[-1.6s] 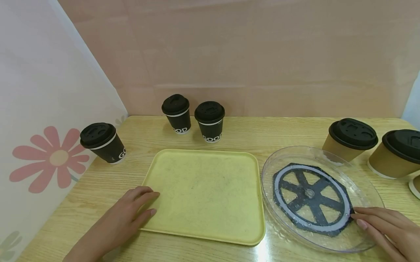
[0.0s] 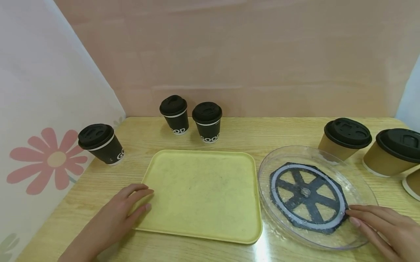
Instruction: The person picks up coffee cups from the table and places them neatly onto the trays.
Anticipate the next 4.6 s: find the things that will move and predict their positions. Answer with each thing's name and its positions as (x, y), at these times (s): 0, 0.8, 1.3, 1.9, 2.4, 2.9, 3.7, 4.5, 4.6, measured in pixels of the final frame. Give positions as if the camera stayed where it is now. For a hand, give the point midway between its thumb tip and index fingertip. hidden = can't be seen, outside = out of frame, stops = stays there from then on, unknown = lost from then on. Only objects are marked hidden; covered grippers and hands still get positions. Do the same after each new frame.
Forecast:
left hand: (152, 203) (149, 198) (147, 195) (145, 193) stops
right hand: (350, 217) (345, 219) (343, 218) (342, 219) (343, 221) (342, 220) (340, 219) stops

